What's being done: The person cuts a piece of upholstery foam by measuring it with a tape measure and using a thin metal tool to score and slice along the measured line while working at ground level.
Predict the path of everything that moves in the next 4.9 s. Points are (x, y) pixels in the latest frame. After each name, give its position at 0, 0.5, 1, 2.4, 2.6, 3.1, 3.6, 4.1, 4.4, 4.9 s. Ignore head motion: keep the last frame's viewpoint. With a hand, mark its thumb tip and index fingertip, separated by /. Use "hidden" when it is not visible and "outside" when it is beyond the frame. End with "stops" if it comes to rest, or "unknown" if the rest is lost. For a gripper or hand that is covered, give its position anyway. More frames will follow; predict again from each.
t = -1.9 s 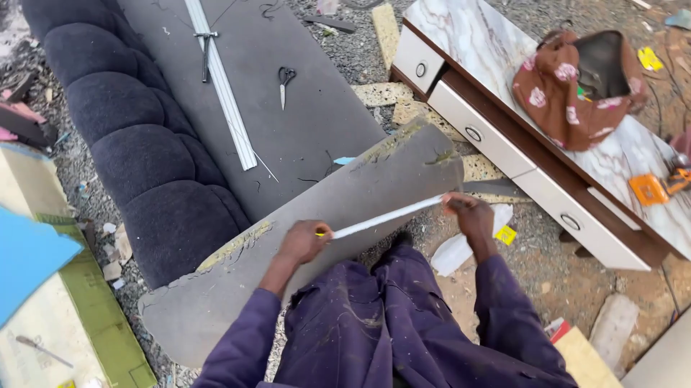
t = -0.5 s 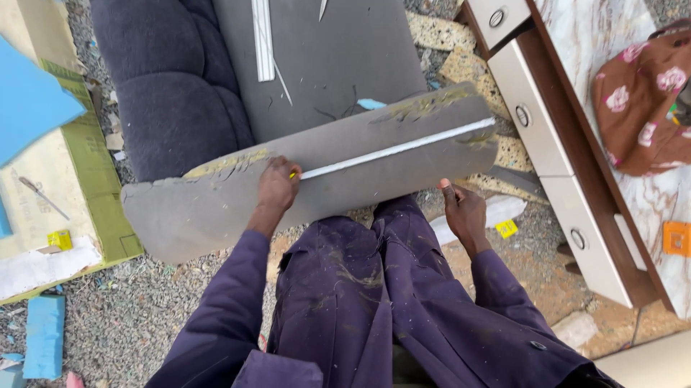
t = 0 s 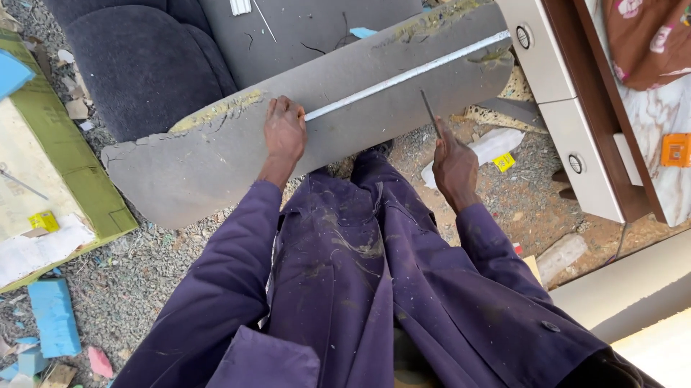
yellow tape measure with white tape: (402, 78) (375, 87) (383, 81) (412, 71) (414, 69) (457, 49) (456, 41) outside outside outside
thin metal hacksaw blade: (433, 119) (427, 100) (425, 102) (425, 100) (438, 139) (466, 143) (441, 121) (442, 119) (443, 109) (437, 8)
left hand: (301, 118)/(301, 119) (307, 112)/(304, 111) (306, 109)/(307, 109) (312, 111)/(311, 109) (319, 105)/(313, 105) (407, 72)/(395, 74) (406, 67)/(398, 70) (393, 23)/(393, 24) (390, 13)/(383, 6) (378, 16)/(373, 17)
right hand: (440, 144)/(437, 118) (439, 129)/(435, 106) (443, 135)/(437, 111) (442, 133)/(431, 109) (446, 167)/(443, 147) (473, 164)/(468, 145) (444, 144)/(443, 124) (445, 140)/(447, 122) (444, 124)/(447, 115) (445, 16)/(447, 13)

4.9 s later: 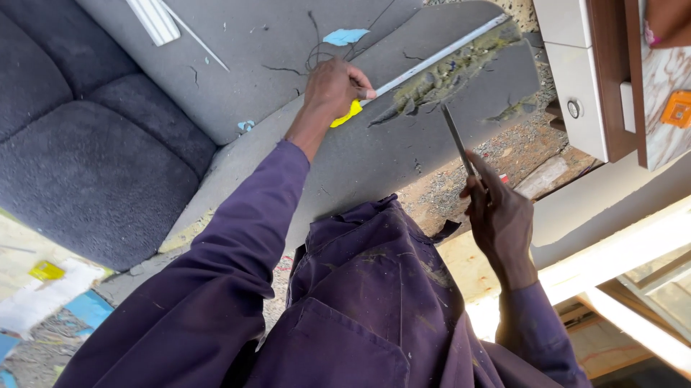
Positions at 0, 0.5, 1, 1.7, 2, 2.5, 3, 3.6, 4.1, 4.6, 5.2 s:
yellow tape measure with white tape: (421, 67) (428, 62) (423, 62) (423, 43) (389, 24) (374, 30) (390, 33) (373, 32) (377, 37) (378, 11) (360, 10)
thin metal hacksaw blade: (462, 151) (400, 112) (384, 110) (380, 109) (377, 111) (371, 105) (370, 116) (332, 37) (320, 30) (323, 28) (311, 30)
left hand: (376, 92)/(370, 95) (361, 99)/(367, 102) (358, 94)/(367, 98) (360, 78)/(363, 85) (327, 56)/(339, 68) (324, 66)/(326, 66) (340, 56)/(346, 55) (329, 69)/(335, 66) (339, 67)/(339, 55) (329, 29)/(339, 38) (322, 24)/(328, 27)
right hand: (474, 179)/(473, 154) (430, 126)/(412, 110) (411, 128)/(396, 112) (412, 132)/(395, 115) (404, 125)/(395, 111) (394, 120)/(385, 104) (399, 134)/(382, 116) (348, 27)/(340, 35) (334, 23)/(340, 37) (324, 14)/(328, 28) (319, 20)/(322, 35)

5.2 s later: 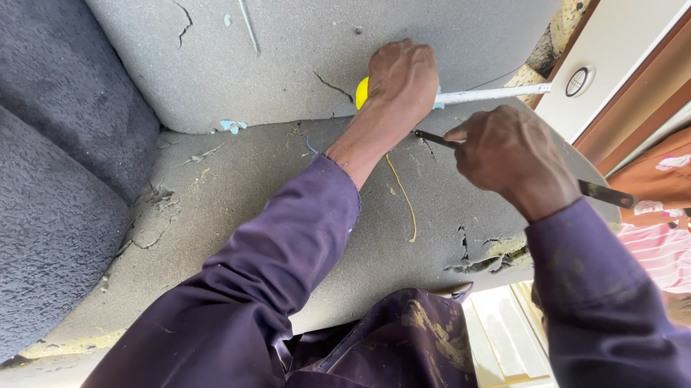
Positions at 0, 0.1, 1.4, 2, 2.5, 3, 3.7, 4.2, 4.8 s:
yellow tape measure with white tape: (473, 96) (472, 95) (471, 116) (566, 350) (445, 361) (385, 356) (392, 352) (382, 350) (379, 351)
thin metal hacksaw blade: (450, 144) (451, 150) (637, 227) (536, 382) (471, 370) (459, 365) (432, 378) (429, 370) (442, 363)
left hand: (413, 70)/(417, 76) (415, 72)/(416, 76) (383, 125)/(389, 117) (477, 386)/(465, 377) outside/(387, 387) (356, 384)/(354, 380) (347, 373)/(345, 372) stops
right hand: (475, 149)/(463, 168) (474, 150)/(450, 151) (667, 277)/(653, 234) outside/(531, 380) (466, 383)/(466, 372) (460, 378)/(460, 363) outside/(424, 382) (429, 380)/(427, 375) (443, 373)/(440, 365)

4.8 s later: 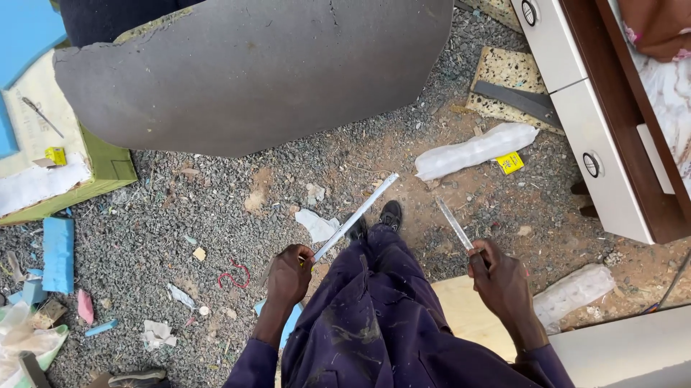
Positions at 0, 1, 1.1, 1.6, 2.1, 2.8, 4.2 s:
yellow tape measure with white tape: (352, 220) (390, 121) (395, 109) (388, 85) (375, 79) (366, 84) (362, 89)
thin metal hacksaw blade: (458, 230) (418, 133) (409, 120) (413, 90) (412, 80) (395, 102) (356, 107)
left hand: (309, 262)/(311, 260) (344, 150)/(346, 151) (347, 138)/(348, 138) (349, 99)/(350, 99) (321, 95)/(321, 99) (314, 89)/(310, 93) (312, 92)/(308, 97)
right hand: (473, 257)/(469, 253) (406, 137)/(401, 145) (400, 124)/(394, 127) (400, 83)/(394, 85) (401, 67)/(395, 70) (391, 106)/(378, 100) (354, 100)/(355, 101)

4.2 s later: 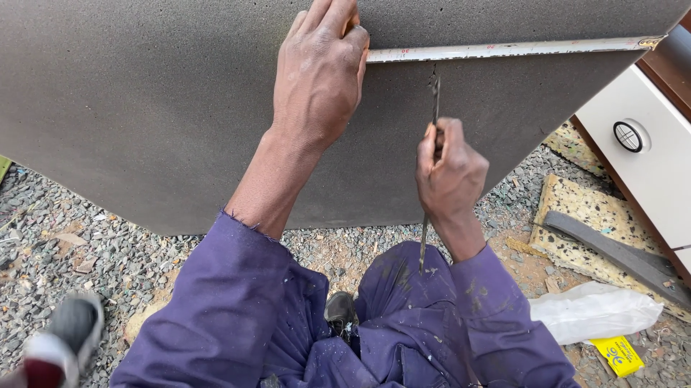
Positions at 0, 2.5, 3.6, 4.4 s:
yellow tape measure with white tape: (507, 50) outside (454, 165) (439, 158)
thin metal hacksaw blade: (433, 145) hidden (508, 322) (409, 200)
left hand: (369, 44)/(353, 57) outside (374, 175)/(370, 176) (357, 150)/(354, 159)

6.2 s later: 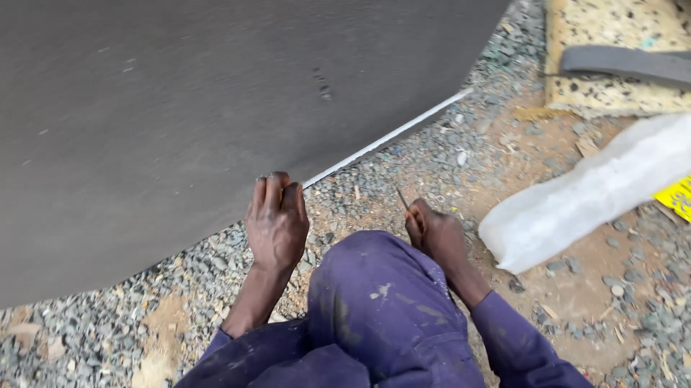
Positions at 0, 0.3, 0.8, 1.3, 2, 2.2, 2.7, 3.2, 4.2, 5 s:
yellow tape measure with white tape: (383, 139) (392, 141) (376, 140) (371, 141) (377, 142) (385, 137) (383, 155) (364, 162) (377, 156) (383, 152)
thin metal hacksaw blade: (406, 205) (413, 227) (380, 190) (355, 171) (361, 187) (356, 175) (370, 213) (375, 225) (371, 218) (372, 218)
left hand: (298, 186)/(297, 196) (317, 181)/(316, 191) (306, 179)/(303, 187) (299, 177)/(301, 179) (305, 185)/(307, 187) (305, 183)/(307, 185) (315, 188)/(315, 198) (311, 195)/(312, 203) (313, 191)/(314, 193) (312, 190)/(315, 189)
right hand: (405, 216)/(414, 218) (420, 239)/(424, 239) (379, 201)/(386, 204) (357, 180)/(361, 182) (362, 191)/(366, 194) (360, 179)/(361, 183) (372, 224)/(378, 224) (377, 234)/(382, 239) (358, 189)/(353, 192) (360, 185)/(354, 185)

